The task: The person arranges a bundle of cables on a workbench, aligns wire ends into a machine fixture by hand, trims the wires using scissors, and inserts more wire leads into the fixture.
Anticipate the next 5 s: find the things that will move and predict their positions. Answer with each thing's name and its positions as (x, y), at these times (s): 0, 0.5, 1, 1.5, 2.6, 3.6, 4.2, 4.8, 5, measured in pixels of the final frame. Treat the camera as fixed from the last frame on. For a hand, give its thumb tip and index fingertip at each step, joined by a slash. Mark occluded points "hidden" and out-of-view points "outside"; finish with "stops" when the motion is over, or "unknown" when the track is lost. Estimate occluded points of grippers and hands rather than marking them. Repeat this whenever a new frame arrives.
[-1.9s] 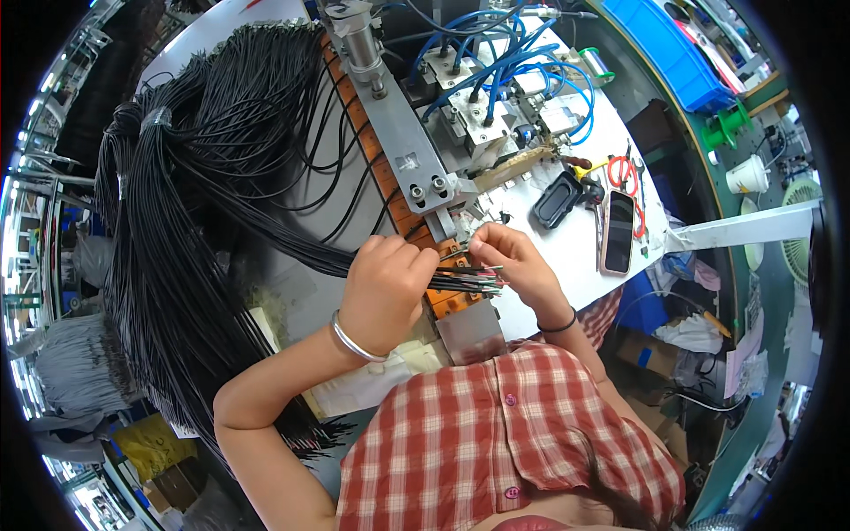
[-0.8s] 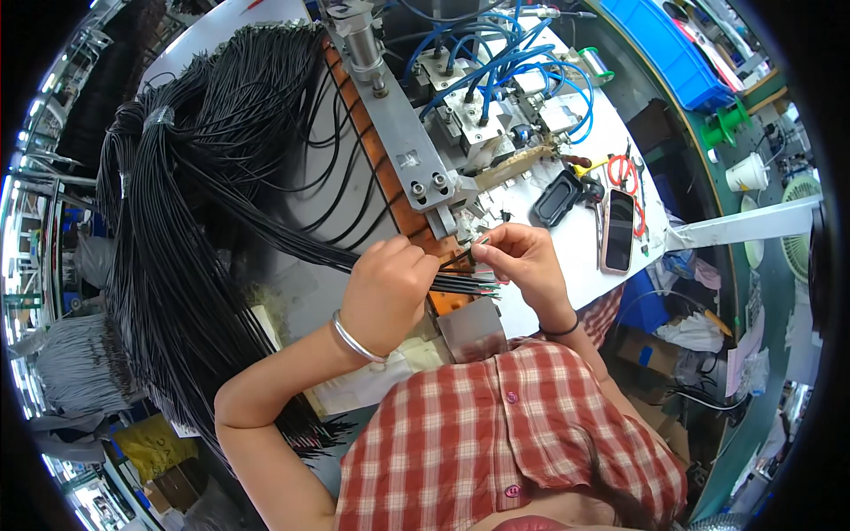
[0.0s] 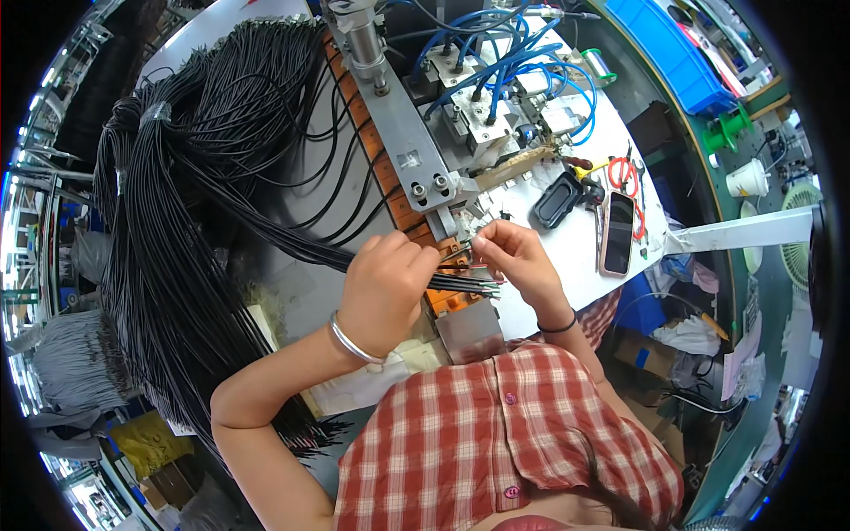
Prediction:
right hand: (472, 243)/(476, 251) (475, 248)/(473, 246) (472, 272)/(470, 274) (470, 241)/(474, 250) (482, 252)/(476, 249) (473, 246)/(476, 253) (476, 251)/(475, 247) (473, 256)/(465, 253) (478, 249)/(472, 245)

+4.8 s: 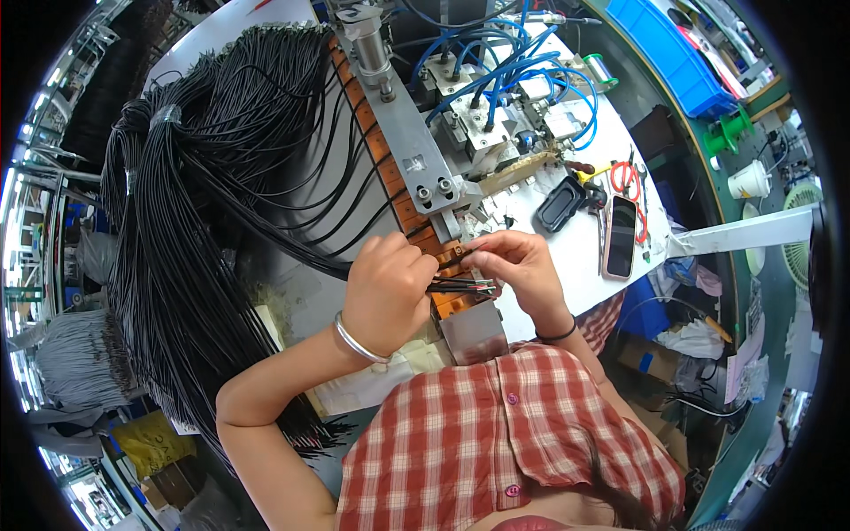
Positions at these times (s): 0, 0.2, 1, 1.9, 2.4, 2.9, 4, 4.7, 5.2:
left hand: (413, 290)/(427, 275) (412, 289)/(424, 274) (414, 281)/(423, 274) (416, 282)/(424, 276) (418, 286)/(430, 278) (411, 285)/(423, 279) (422, 272)/(429, 265) stops
right hand: (476, 258)/(468, 256) (480, 252)/(475, 248) (476, 241)/(479, 251) (480, 249)/(477, 249) (479, 258)/(480, 259) (474, 249)/(479, 259) (468, 254)/(463, 257) (478, 245)/(477, 251) (475, 255)/(475, 252)

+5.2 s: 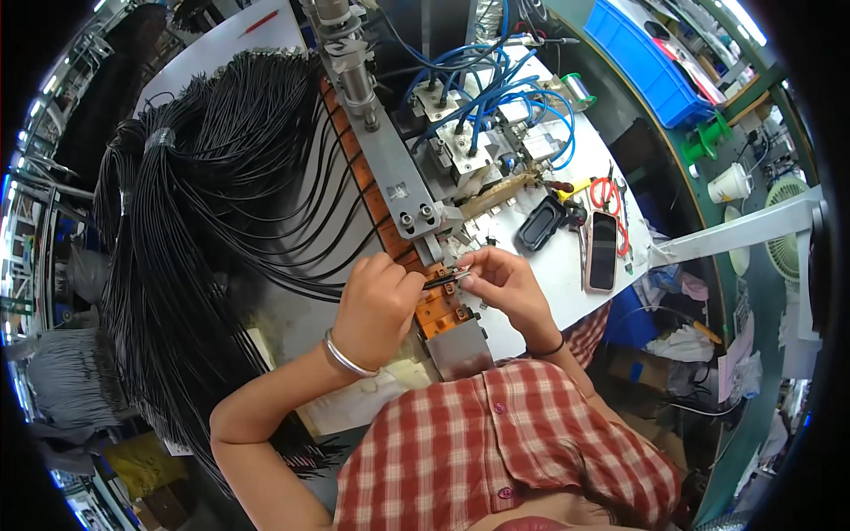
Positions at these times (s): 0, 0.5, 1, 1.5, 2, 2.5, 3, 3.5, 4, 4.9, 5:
bunch of black cables: (308, 285) (307, 282) (314, 277) (316, 277) (318, 281) (311, 280) (311, 281) (311, 281) (335, 281) stops
thick bunch of black cables: hidden hidden hidden hidden hidden hidden hidden hidden hidden (266, 327) (289, 284)
left hand: (410, 299)/(420, 285) (413, 300)/(419, 289) (415, 303)/(424, 296) (418, 304)/(428, 294) (412, 301)/(420, 296) (423, 300)/(418, 296) (421, 300)/(419, 295) (412, 299)/(416, 297) (381, 328)/(379, 325) (263, 305)/(256, 303) (303, 294)/(299, 290)
right hand: (459, 274)/(459, 272) (463, 277)/(460, 277) (460, 277)/(462, 276) (464, 270)/(466, 273) (458, 268)/(463, 279) (458, 275)/(456, 272) (461, 274)/(461, 277) (459, 267)/(461, 277) (475, 264)/(473, 267) (487, 267)/(484, 275) (492, 262)/(489, 269)

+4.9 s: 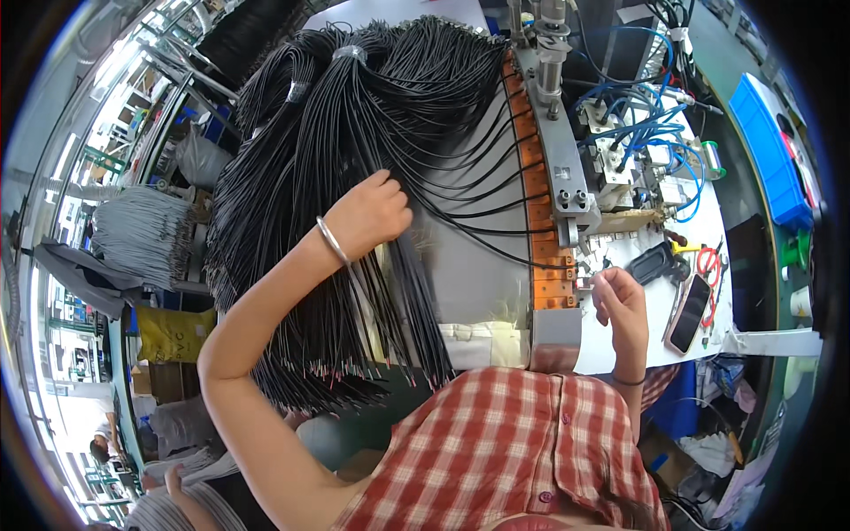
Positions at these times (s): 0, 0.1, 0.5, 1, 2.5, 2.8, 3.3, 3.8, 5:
thick bunch of black cables: (392, 246) (434, 216) (466, 204) (460, 203) (479, 184) (459, 200) (458, 202) (465, 198) (460, 203)
left hand: (398, 226)/(393, 221) (442, 229)/(440, 225) (533, 274)/(548, 262) (517, 273)/(538, 260) (505, 273)/(530, 260) (499, 281)/(528, 261) stops
right hand: (598, 277)/(593, 284) (604, 273)/(599, 279) (646, 407)/(635, 402) (755, 429)/(738, 416) (750, 284)/(734, 221) (711, 266)/(696, 221) (702, 273)/(683, 232) (706, 347)/(726, 279) (714, 442)/(748, 364)

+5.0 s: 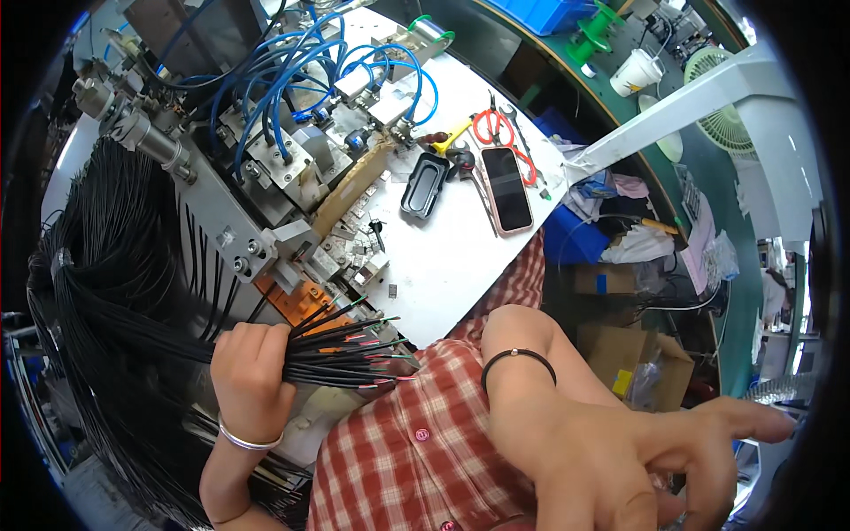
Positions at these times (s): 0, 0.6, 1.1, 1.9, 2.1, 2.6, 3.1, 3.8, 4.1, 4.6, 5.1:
thick bunch of black cables: (186, 346) (188, 344) (188, 345) (197, 338) (203, 338) stops
left hand: (280, 369)/(285, 334) (282, 361)/(288, 321) (286, 355)/(287, 307) (301, 342)/(296, 324) (307, 342)/(304, 326) (303, 343)/(308, 323) (302, 345)/(301, 334) (306, 346)/(300, 334) (304, 346)/(301, 335) (301, 337)/(300, 333) (300, 339)/(300, 334)
right hand: (613, 422)/(603, 338) (609, 184)/(542, 93) (389, 237)/(373, 207) (338, 298)/(333, 297) (344, 282)/(343, 282) (341, 276)/(350, 283) (342, 282)/(339, 279) (345, 301)/(337, 301) (338, 288)/(340, 288) (341, 277)/(347, 280) (343, 282)/(337, 273)

